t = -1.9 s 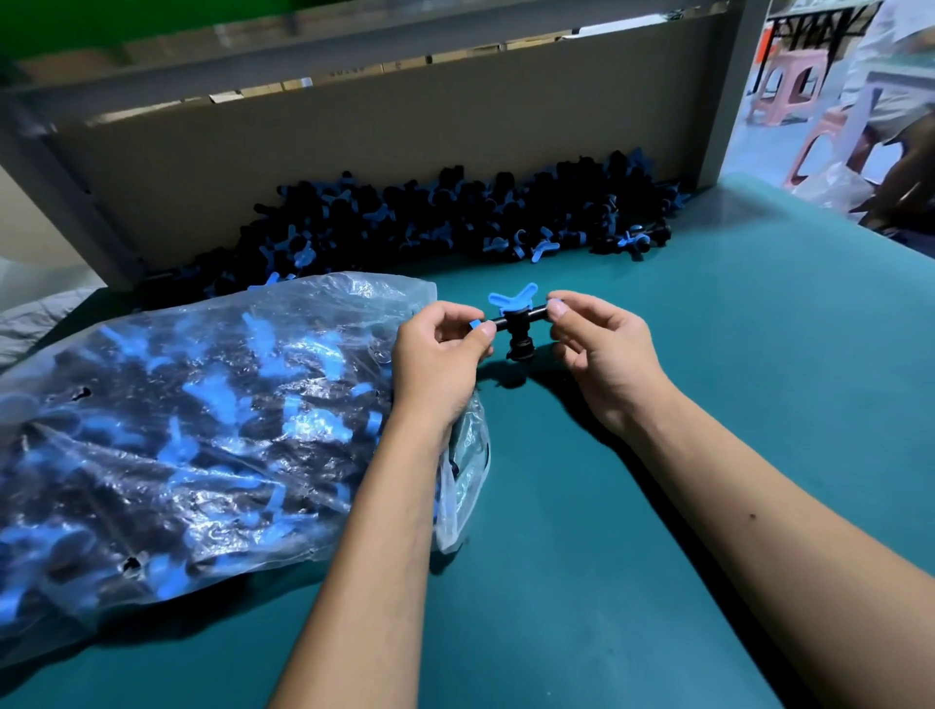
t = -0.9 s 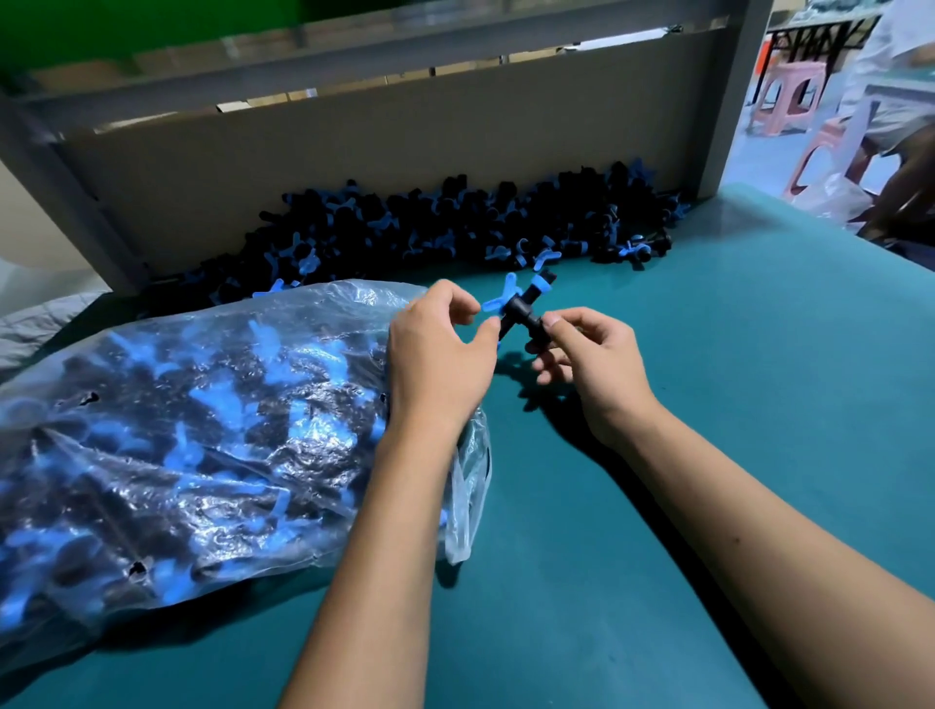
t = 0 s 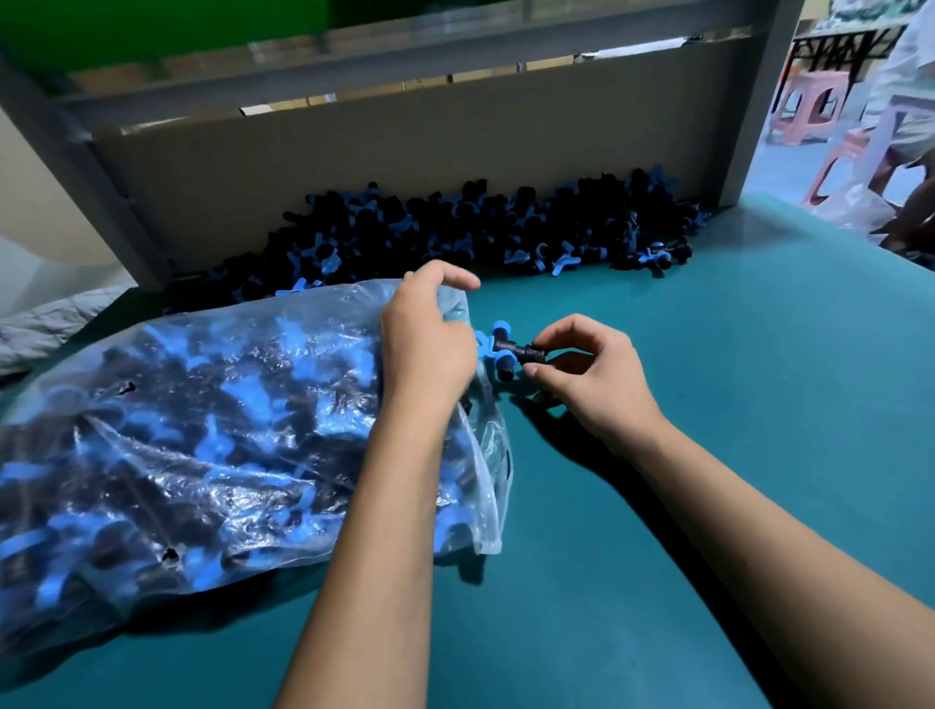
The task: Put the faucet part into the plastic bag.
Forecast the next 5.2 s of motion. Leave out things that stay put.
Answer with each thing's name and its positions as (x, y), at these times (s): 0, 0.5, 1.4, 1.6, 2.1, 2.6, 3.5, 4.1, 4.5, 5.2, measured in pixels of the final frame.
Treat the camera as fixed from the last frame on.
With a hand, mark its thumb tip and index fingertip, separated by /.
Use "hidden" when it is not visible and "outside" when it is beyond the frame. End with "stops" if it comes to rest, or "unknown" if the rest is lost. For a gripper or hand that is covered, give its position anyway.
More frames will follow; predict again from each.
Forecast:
clear plastic bag of faucet parts: (245, 446) (216, 449) (260, 441) (267, 428) (272, 426) (249, 441) stops
black and blue faucet valve: hidden hidden hidden hidden hidden (543, 340) (534, 357) (528, 332) (533, 328) (527, 334)
left hand: (426, 348)/(478, 289) (434, 314)/(496, 238) (476, 347)/(489, 324) (474, 345)/(487, 324) (475, 345)/(487, 325) (479, 345)/(491, 328) (515, 351)/(503, 316) (496, 334)/(495, 321) (494, 334)/(493, 323) (506, 341)/(499, 330)
right hand: (527, 369)/(540, 353) (423, 356)/(423, 376) (519, 283)/(557, 229) (507, 284)/(532, 224) (505, 289)/(514, 275) (526, 356)/(545, 318) (566, 343)/(564, 324) (550, 336)/(551, 326) (570, 326)/(571, 315) (560, 330)/(565, 318)

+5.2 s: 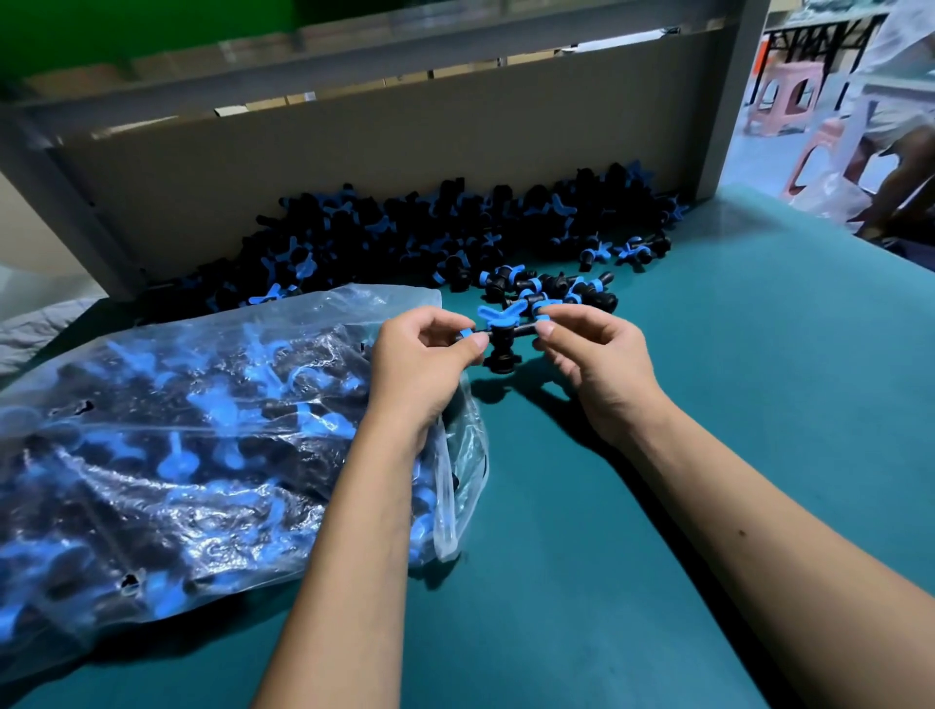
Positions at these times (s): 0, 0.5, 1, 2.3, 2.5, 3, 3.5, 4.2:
black and blue faucet valve: (503, 335) (505, 320) (533, 307) hidden hidden hidden hidden hidden
black and blue faucet valve: hidden hidden hidden hidden (528, 306) (519, 333) (517, 337) (511, 342)
left hand: (481, 343)/(474, 332) (497, 312)/(482, 330) (424, 377)/(451, 321) (431, 372)/(474, 330) (456, 356)/(491, 323) (453, 342)/(471, 324) (494, 340)/(479, 333) (502, 350)/(493, 332)
right hand: (535, 330)/(541, 318) (507, 346)/(524, 336) (561, 311)/(541, 331) (521, 331)/(504, 312) (525, 340)/(514, 326) (542, 336)/(555, 330) (532, 337)/(534, 324) (526, 345)/(527, 333)

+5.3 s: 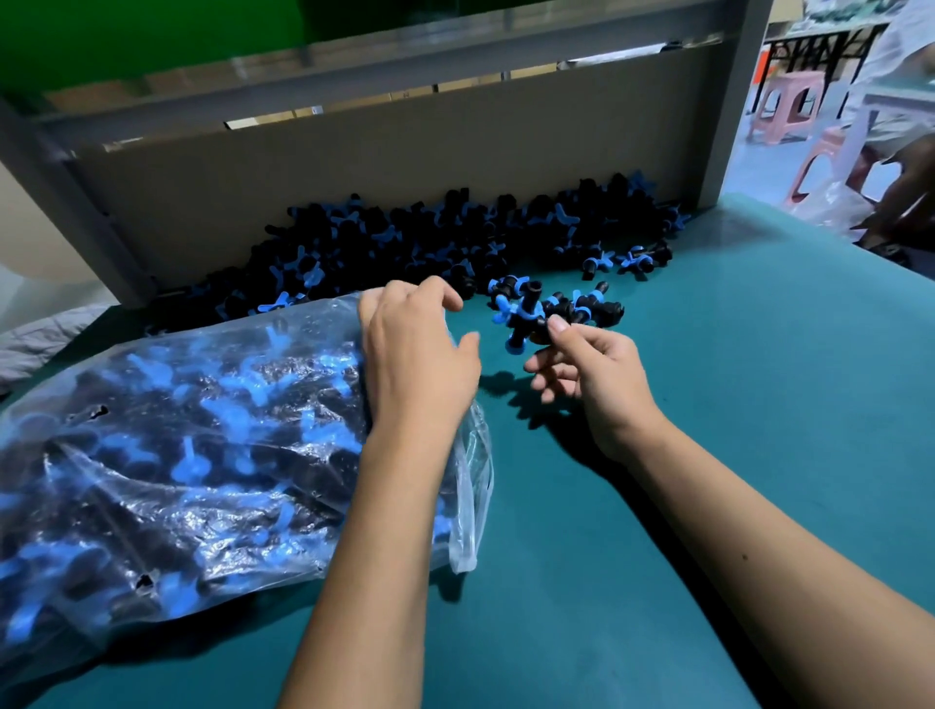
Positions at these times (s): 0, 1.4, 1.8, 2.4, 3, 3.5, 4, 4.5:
clear plastic bag of faucet parts: (226, 465) (205, 472) (224, 460) stops
black and blue faucet valve: (560, 307) (560, 307) (560, 307) (535, 336) (522, 346) (510, 355) (509, 350) (510, 330)
left hand: (474, 329)/(458, 307) (383, 321)/(436, 252) (454, 323)/(492, 284) (475, 355)/(504, 325) (493, 348)/(486, 333) (496, 370)/(480, 343) (496, 353)/(481, 334) (481, 330)/(473, 327)

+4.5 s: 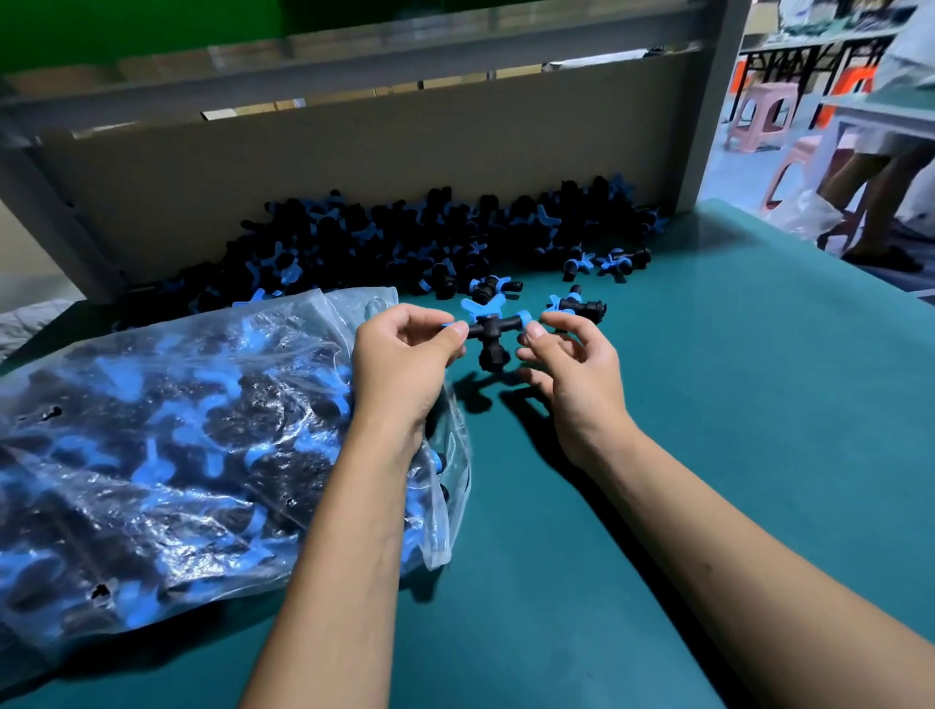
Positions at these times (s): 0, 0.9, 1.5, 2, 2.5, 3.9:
clear plastic bag of faucet parts: (207, 465) (198, 466) (173, 476) (131, 480) (182, 474) (193, 465)
black and blue faucet valve: (489, 330) (531, 321) (415, 363) hidden hidden hidden
black and blue faucet valve: (577, 308) (577, 308) (577, 308) (577, 308) (577, 308) (501, 351)
left hand: (460, 330)/(452, 327) (396, 382)/(407, 310) (339, 319)/(384, 227) (344, 305)/(390, 220) (416, 353)/(452, 317) (477, 351)/(473, 340)
right hand: (529, 330)/(538, 324) (558, 327)/(522, 342) (411, 386)/(415, 361) unknown

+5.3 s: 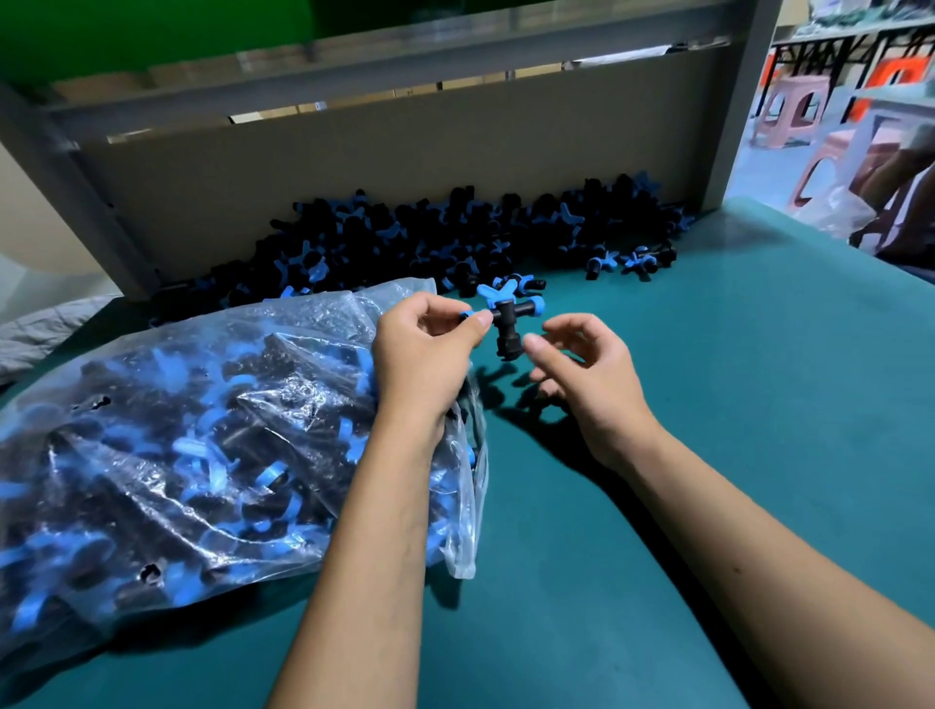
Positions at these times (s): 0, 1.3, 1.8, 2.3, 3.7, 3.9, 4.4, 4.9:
clear plastic bag of faucet parts: (231, 453) (227, 457) (203, 464) (209, 464) (236, 464) stops
black and blue faucet valve: (504, 316) (513, 333) hidden hidden hidden hidden hidden hidden
black and blue faucet valve: (519, 285) (519, 285) (519, 285) (519, 285) (523, 335) (524, 341) (524, 336) (525, 333)
left hand: (484, 317)/(472, 319) (412, 360)/(458, 303) (390, 300)/(433, 209) (410, 318)/(462, 255) (498, 343)/(490, 337) (505, 345)/(489, 330) (490, 340)/(490, 322) (493, 333)/(485, 324)
right hand: (527, 343)/(546, 336) (529, 356)/(529, 341) (386, 369)/(406, 381) (405, 361)/(418, 360) (535, 344)/(521, 331) (538, 331)/(517, 335) (537, 330)/(523, 333) (562, 321)/(549, 326)

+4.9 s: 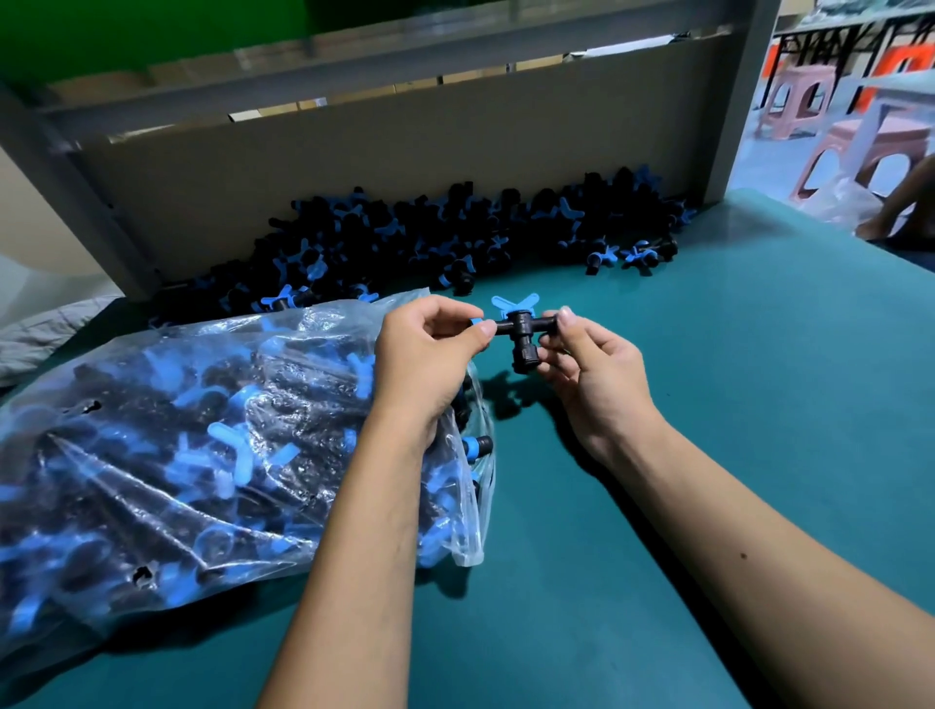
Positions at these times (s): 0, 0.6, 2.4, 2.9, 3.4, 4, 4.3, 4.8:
clear plastic bag of faucet parts: (231, 463) (231, 463) (201, 463) (232, 449) (241, 455) stops
black and blue faucet valve: (522, 329) (528, 308) (222, 415) stops
handful of black and blue faucet valves: hidden hidden hidden hidden hidden (528, 237) (531, 250) (566, 286)
left hand: (490, 329)/(482, 321) (498, 321)/(468, 305) (408, 303)/(460, 239) (456, 303)/(484, 264) (561, 312)/(557, 298) (522, 258)/(488, 225) (522, 262)/(508, 246) (533, 286)/(544, 253)
right hand: (560, 317)/(547, 322) (545, 323)/(533, 338) (419, 319)/(414, 333) (408, 372)/(419, 395) (583, 276)/(602, 269) (527, 249)/(543, 196) (520, 258)/(524, 235) (577, 295)/(576, 267)

